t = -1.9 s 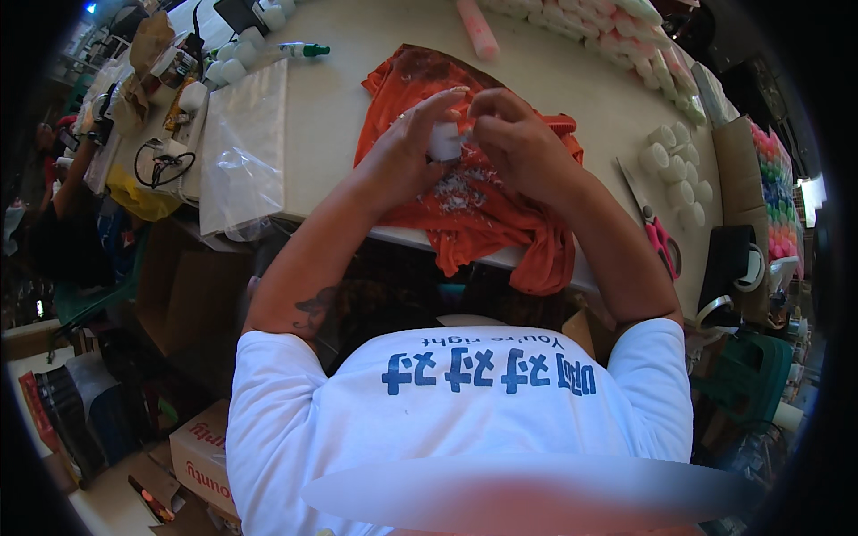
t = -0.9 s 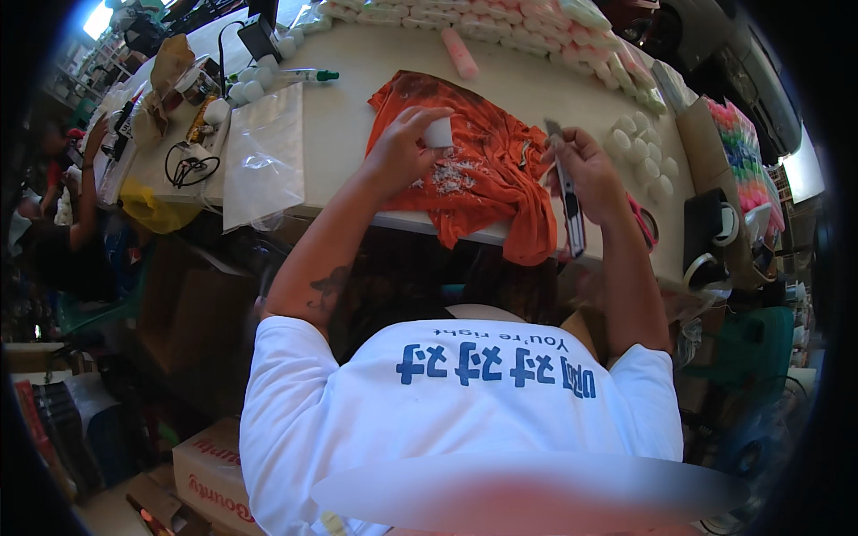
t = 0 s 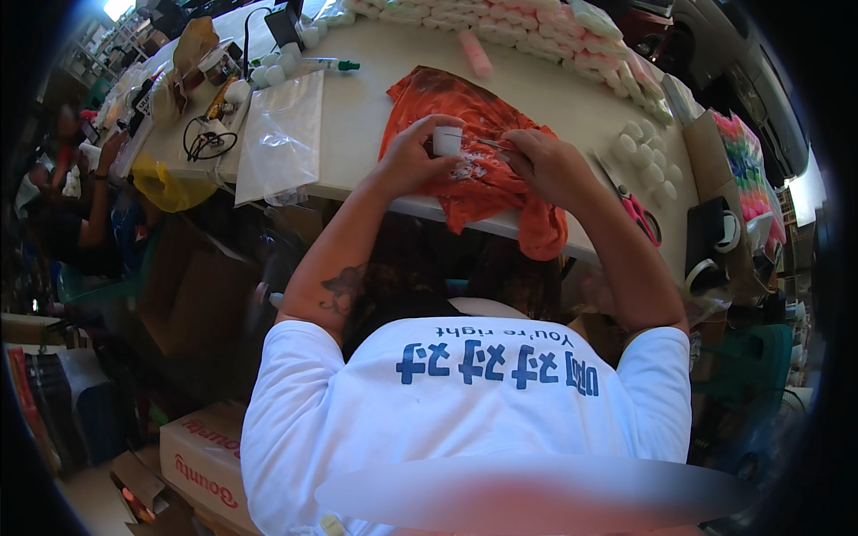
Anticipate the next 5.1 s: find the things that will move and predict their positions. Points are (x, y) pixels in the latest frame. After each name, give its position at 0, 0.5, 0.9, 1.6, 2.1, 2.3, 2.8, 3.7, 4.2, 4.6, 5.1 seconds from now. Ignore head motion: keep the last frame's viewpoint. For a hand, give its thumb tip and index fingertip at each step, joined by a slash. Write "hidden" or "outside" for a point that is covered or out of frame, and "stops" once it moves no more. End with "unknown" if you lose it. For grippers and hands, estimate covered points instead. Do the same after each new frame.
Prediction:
red utility knife: (501, 146) (495, 148) (491, 160) (491, 160) (491, 149) (493, 153) (492, 137) (488, 160) (491, 140) (488, 153) (487, 154)

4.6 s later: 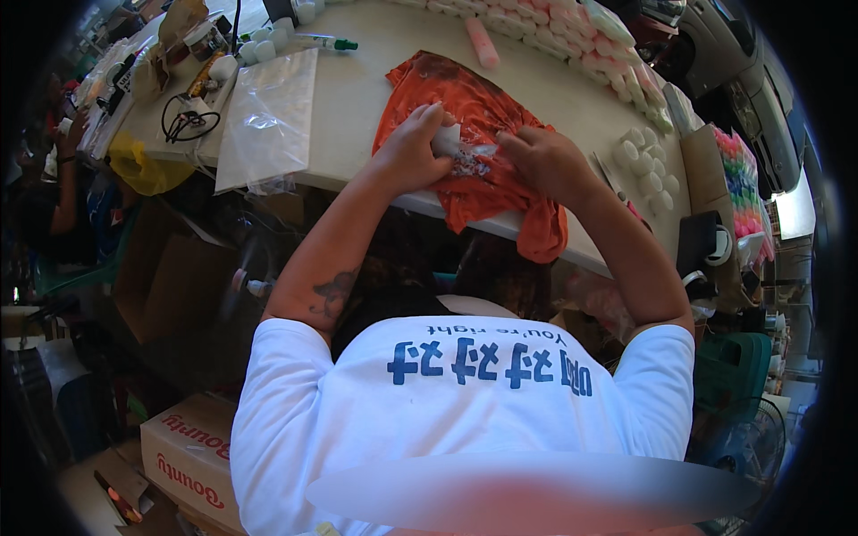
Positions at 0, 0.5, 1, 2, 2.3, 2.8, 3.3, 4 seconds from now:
small white candle: (446, 139) (445, 139) (444, 139) (433, 110) (433, 115) (415, 76) (408, 123) (362, 105)
orange cloth: (475, 146) (475, 146) (475, 146) (475, 146) (475, 146) (465, 139) (442, 145) (429, 146)
red utility knife: (492, 149) (491, 150) (490, 150) (602, 212) (599, 193) stops
left hand: (446, 158)/(448, 121) (445, 158)/(449, 122) (447, 158)/(448, 119) (431, 124)/(445, 93) (429, 128)/(444, 97) (430, 84)/(409, 64) (419, 131)/(403, 104) (368, 106)/(358, 92)
right hand: (506, 159)/(506, 143) (508, 157)/(503, 140) (507, 162)/(502, 143) (575, 214)/(590, 190) (573, 198)/(595, 178) (504, 177)/(511, 156) (446, 198)/(444, 118) (425, 170)/(433, 130)

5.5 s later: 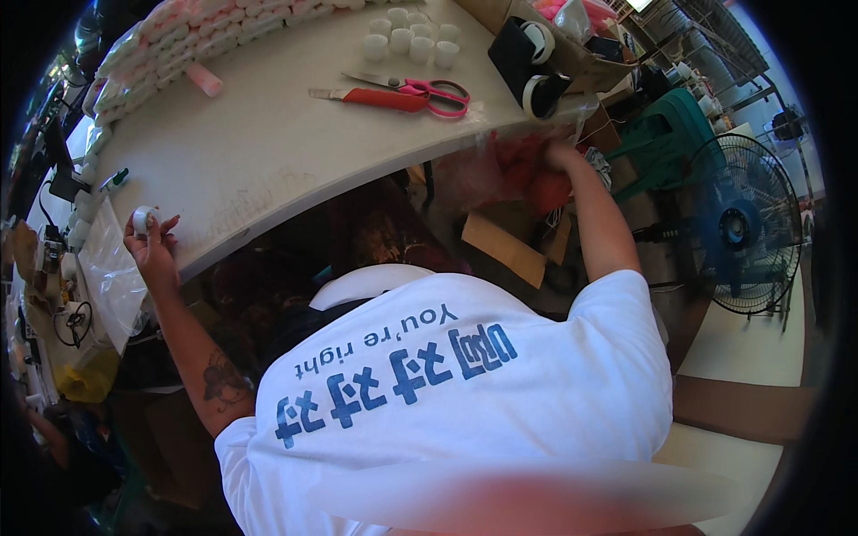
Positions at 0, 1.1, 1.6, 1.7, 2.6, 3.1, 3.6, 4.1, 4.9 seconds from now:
small white candle: (145, 220) (147, 219) (150, 218) (149, 218) (150, 216) (171, 206) (212, 182) (223, 185) (234, 190)
orange cloth: (527, 172) (551, 154) (587, 145) (611, 137) (217, 172) (248, 162) stops
red utility knife: (371, 98) (371, 98) (371, 98) (371, 98) (371, 98) (371, 98) (375, 89) (277, 177) (289, 171)
left hand: (149, 216)/(139, 213) (151, 214)/(141, 211) (154, 213)/(143, 209) (154, 213)/(143, 209) (153, 210)/(142, 207) (189, 206)/(159, 195) (231, 186)/(208, 162) (244, 192)/(219, 162) (254, 202)/(237, 168)
right hand: (540, 145)/(547, 135) (601, 142)/(587, 124) (636, 127)/(619, 106) (656, 113)/(638, 91) (290, 119)/(261, 137) (354, 121)/(336, 102) (396, 98)/(385, 75) (288, 182)/(275, 166) (299, 178)/(295, 171)

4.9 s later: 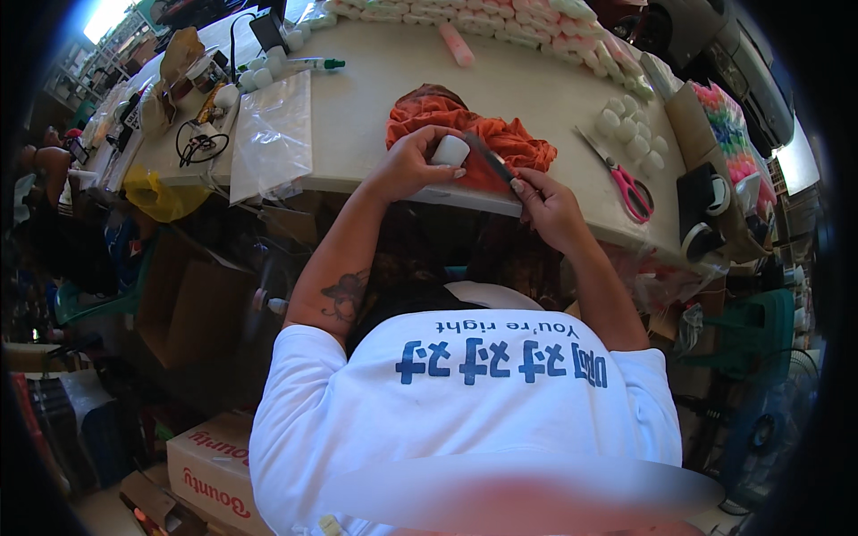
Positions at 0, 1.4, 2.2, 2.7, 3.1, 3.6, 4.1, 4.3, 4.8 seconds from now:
red utility knife: (504, 173) (490, 171) (472, 162) (479, 163) (467, 168) hidden hidden hidden (473, 154)
left hand: (464, 175)/(461, 138) (443, 111)/(449, 114) (456, 110)/(452, 109) (452, 115)/(447, 111) (451, 118)/(444, 114) (451, 118)/(442, 117) (446, 118)/(434, 119) (441, 113)/(433, 116) (429, 117)/(450, 118)
right hand: (513, 184)/(507, 176) (485, 191)/(476, 165) (475, 187)/(473, 151) (483, 177)/(475, 147) (472, 187)/(468, 150) (474, 186)/(467, 153) (471, 197)/(463, 156) (472, 183)/(473, 138) (473, 165)/(480, 154)

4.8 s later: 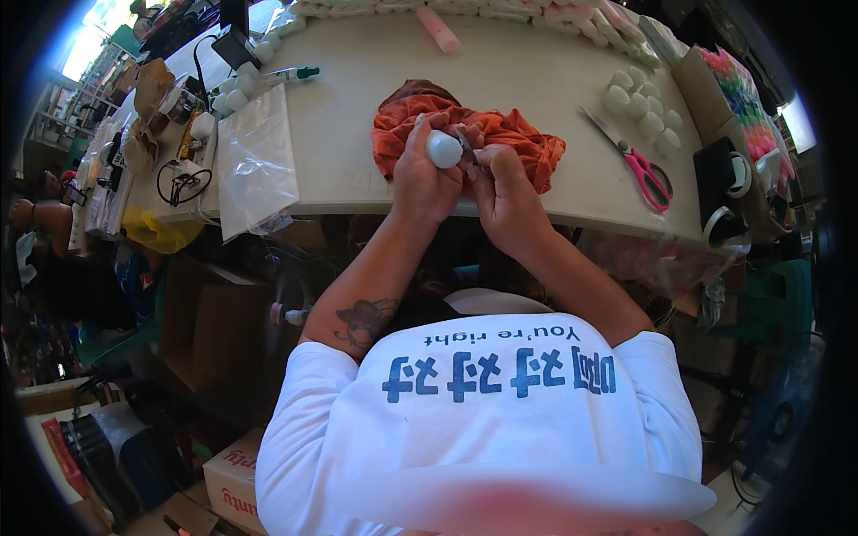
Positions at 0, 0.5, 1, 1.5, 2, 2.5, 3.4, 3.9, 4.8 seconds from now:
small white candle: (444, 149) (449, 153) (449, 151) (451, 152) (449, 153) (447, 153) (390, 124) (383, 126) (442, 164)
orange cloth: (473, 130) (473, 130) (473, 130) (473, 130) (473, 130) (473, 130) (463, 146) (469, 142) (469, 142)
red utility knife: (471, 154) (474, 156) (477, 151) (464, 157) (473, 148) (458, 170) (521, 150) (525, 152) (482, 164)
left hand: (415, 120)/(439, 118) (422, 121)/(440, 128) (425, 123)/(440, 128) (428, 123)/(446, 129) (425, 123)/(443, 129) (426, 124)/(441, 131) (404, 137)/(399, 106) (355, 102)/(385, 118) (417, 140)/(452, 162)
right hand: (470, 172)/(477, 158) (471, 181)/(469, 167) (477, 171)/(472, 149) (480, 181)/(458, 155) (485, 176)/(467, 153) (476, 190)/(455, 173) (519, 167)/(506, 140) (524, 165)/(513, 141) (488, 183)/(470, 160)

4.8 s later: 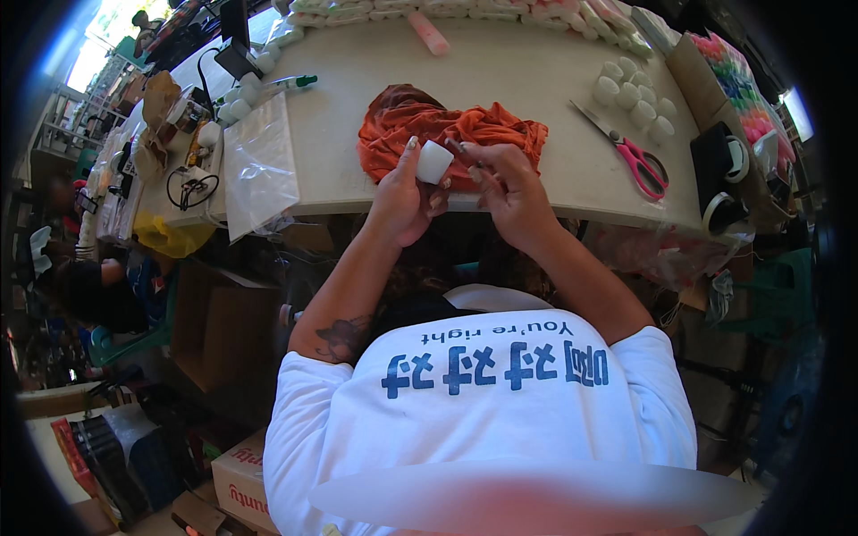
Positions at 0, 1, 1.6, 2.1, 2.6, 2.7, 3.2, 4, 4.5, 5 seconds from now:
small white candle: (433, 162) (434, 171) (427, 165) (449, 125) (498, 138) (493, 138) (492, 141) (496, 140) (491, 138) (486, 138)
red utility knife: (469, 159) (473, 164) (516, 143) (573, 188) (538, 161) (519, 173) (531, 173) (520, 171) (534, 156) (528, 168)
left hand: (407, 140)/(442, 159) (412, 151)/(447, 170) (452, 170)/(427, 152) (467, 141)/(448, 101) (508, 162)/(498, 115) (510, 163)/(491, 119) (500, 162)/(490, 116) (511, 167)/(489, 123) (511, 165)/(483, 122) (502, 159)/(473, 121)
right hand: (476, 177)/(457, 156) (479, 182)/(464, 162) (508, 152)/(505, 130) (560, 156)/(559, 135) (542, 185)/(532, 157) (540, 191)/(525, 164) stops

